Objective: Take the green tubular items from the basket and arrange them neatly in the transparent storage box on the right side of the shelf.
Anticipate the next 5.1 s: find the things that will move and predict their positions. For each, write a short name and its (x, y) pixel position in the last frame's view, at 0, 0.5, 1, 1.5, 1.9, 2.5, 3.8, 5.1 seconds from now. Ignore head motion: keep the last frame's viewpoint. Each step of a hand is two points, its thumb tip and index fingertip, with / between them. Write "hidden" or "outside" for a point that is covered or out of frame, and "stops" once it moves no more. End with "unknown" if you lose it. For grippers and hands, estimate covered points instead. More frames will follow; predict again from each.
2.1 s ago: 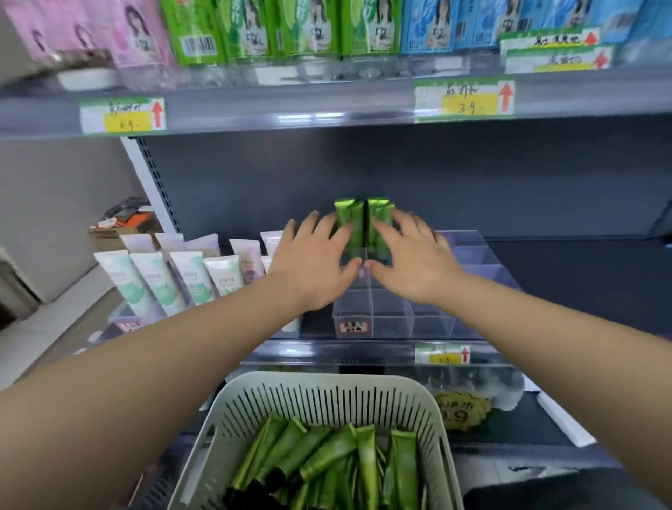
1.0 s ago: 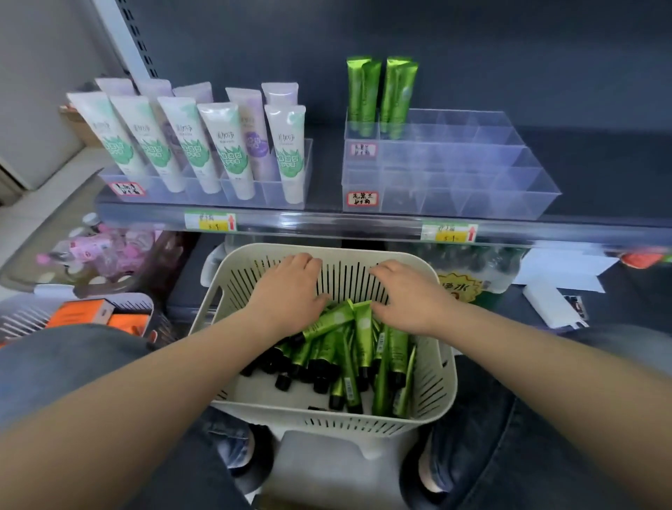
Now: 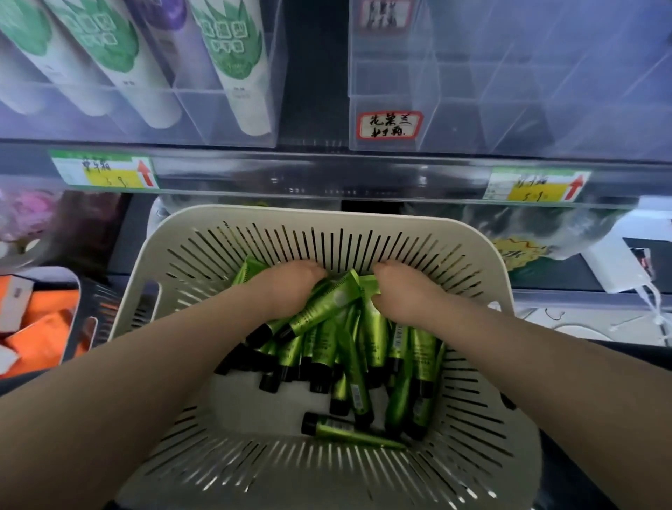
green tube with black cap: (375, 331) (375, 331) (377, 335) (376, 342) (384, 341) (457, 337) outside outside
green tube with black cap: (269, 330) (271, 350) (274, 373) (269, 394) (263, 397) (313, 373) outside outside
left hand: (307, 286)/(331, 269) (300, 298)/(316, 285) (294, 316)/(304, 305) (293, 328)/(294, 331) (280, 325)/(285, 328) (308, 253)/(318, 251) unknown
right hand: (378, 294)/(374, 280) (386, 289)/(375, 277) (384, 292)/(375, 273) (382, 289)/(374, 283) (392, 289)/(385, 291) (475, 258)/(472, 264) outside outside

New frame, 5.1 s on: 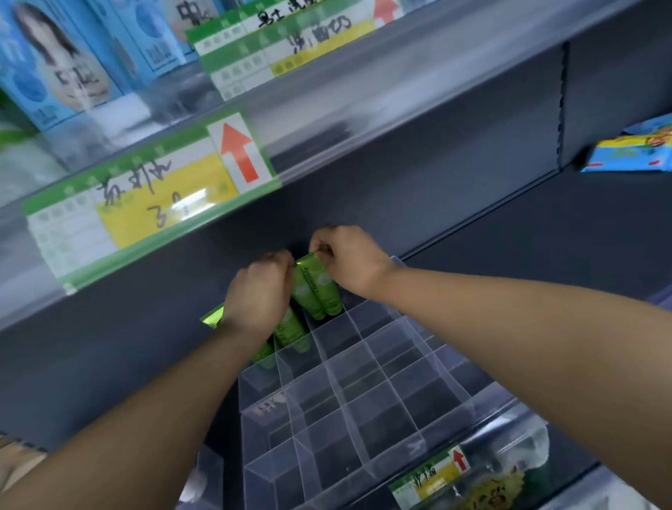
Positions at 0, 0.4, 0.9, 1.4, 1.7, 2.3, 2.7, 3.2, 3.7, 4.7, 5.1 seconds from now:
green tube with black cap: (321, 284) (326, 298) (323, 293) (324, 305) stops
left hand: (286, 264)/(287, 266) (288, 268)/(294, 268) (275, 281)/(293, 263) (290, 293)/(294, 253) (303, 323)/(286, 265) (305, 483)/(253, 386) outside outside outside outside outside
right hand: (327, 251)/(312, 256) (328, 264)/(311, 269) (330, 270)/(308, 256) (317, 277)/(303, 234) (309, 312)/(301, 245) (307, 494)/(296, 371) outside outside outside outside outside

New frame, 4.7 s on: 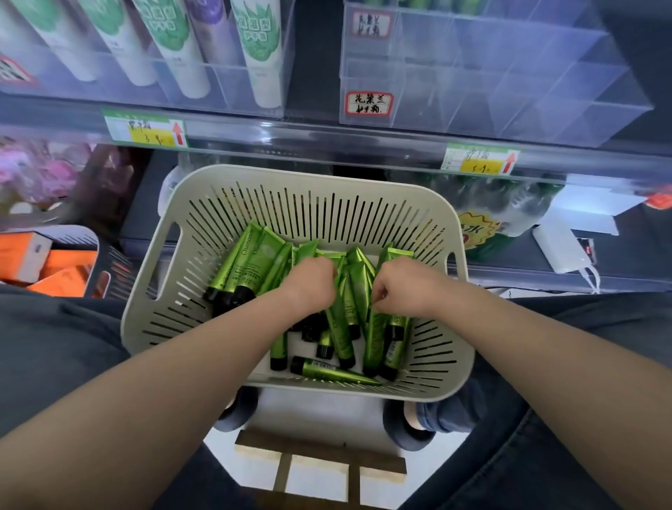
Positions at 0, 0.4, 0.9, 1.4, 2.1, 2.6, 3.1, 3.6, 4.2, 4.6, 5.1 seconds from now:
green tube with black cap: (338, 328) (338, 333) (332, 319) (393, 243) outside outside outside outside outside outside outside
green tube with black cap: (375, 339) (379, 341) (382, 321) (436, 242) (645, 13) outside outside outside outside outside outside
left hand: (320, 283)/(331, 278) (317, 294)/(333, 287) (316, 274)/(333, 267) (372, 180)/(397, 179) outside outside outside outside outside outside outside
right hand: (370, 307)/(374, 306) (392, 302)/(386, 306) (398, 286)/(387, 287) (471, 188)/(452, 193) outside outside outside outside outside outside outside

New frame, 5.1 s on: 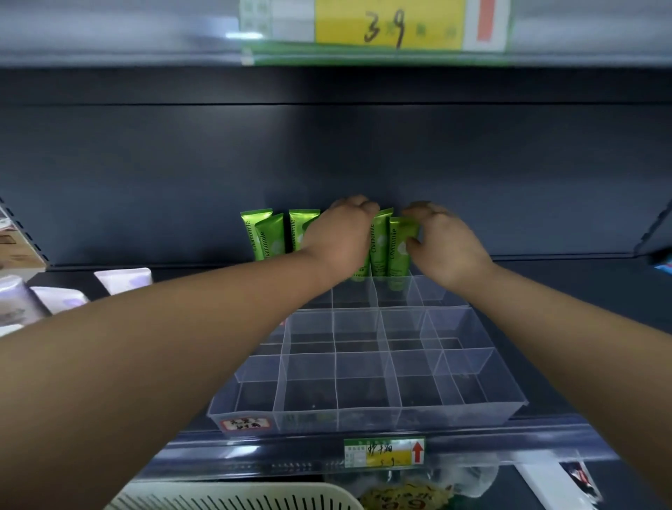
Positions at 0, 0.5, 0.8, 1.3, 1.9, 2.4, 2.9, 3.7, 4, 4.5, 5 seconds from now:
left hand: (357, 229)/(373, 204) (363, 262)/(367, 206) (330, 313)/(330, 235) outside/(210, 391) outside outside outside outside outside outside outside
right hand: (410, 237)/(400, 210) (387, 268)/(390, 213) (362, 310)/(369, 236) outside/(276, 375) outside outside outside outside outside outside outside

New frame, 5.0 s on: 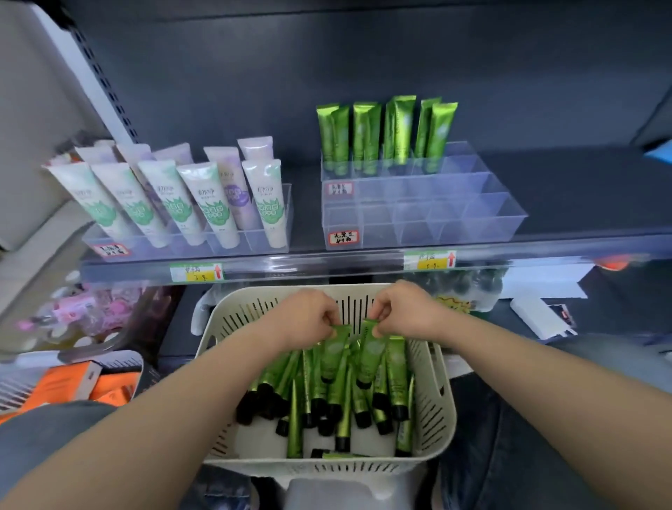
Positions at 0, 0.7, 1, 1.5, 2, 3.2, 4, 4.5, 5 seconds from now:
green tube with black cap: (333, 353) (437, 230) (467, 187) (477, 143) (475, 118) (452, 135) stops
green tube with black cap: (370, 354) (471, 241) (501, 197) (514, 147) (501, 122) (468, 138) stops
left hand: (333, 328)/(337, 321) (435, 198)/(435, 199) (466, 149)/(469, 148) (482, 111)/(480, 109) (481, 89)/(480, 87) (451, 106)/(459, 103) (453, 126)/(461, 93) (434, 151)/(430, 104) (373, 211)/(362, 150)
right hand: (370, 336)/(366, 321) (480, 219)/(485, 207) (514, 169)/(518, 160) (532, 117)/(531, 112) (516, 101)/(517, 95) (492, 107)/(476, 106) (469, 128)/(475, 98) (436, 149)/(449, 107) (376, 216)/(386, 159)

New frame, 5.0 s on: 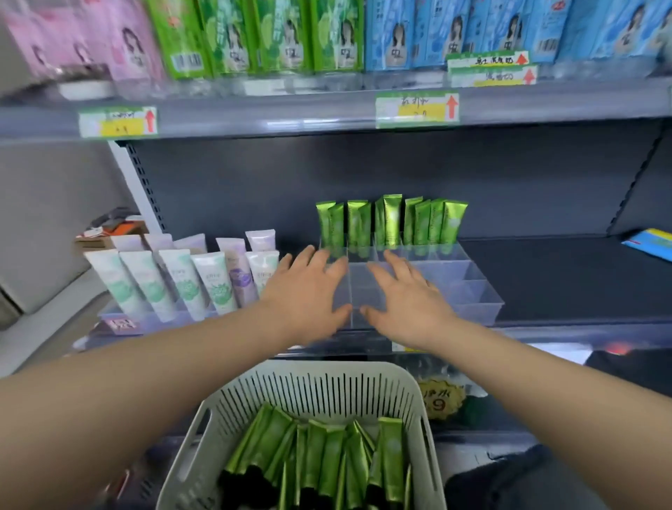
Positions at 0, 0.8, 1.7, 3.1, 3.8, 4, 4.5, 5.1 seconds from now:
green tube with black cap: (269, 444) hidden hidden (252, 461) (251, 454) (249, 443) (275, 399) (317, 297)
green tube with black cap: (313, 458) (313, 458) (313, 458) (308, 480) (306, 464) (312, 456) (328, 408) (357, 303)
left hand: (354, 302)/(346, 248) (279, 427)/(271, 377) (271, 425)/(267, 413) (263, 429)/(266, 430) (253, 420)/(262, 416) (248, 411)/(257, 407) (276, 360)/(285, 352) (312, 263)/(322, 260)
right hand: (358, 305)/(368, 255) (313, 424)/(317, 371) (310, 445)/(315, 418) (304, 459)/(310, 427) (305, 438)/(304, 430) (312, 428)/(312, 419) (331, 373)/(334, 363) (368, 274)/(371, 267)

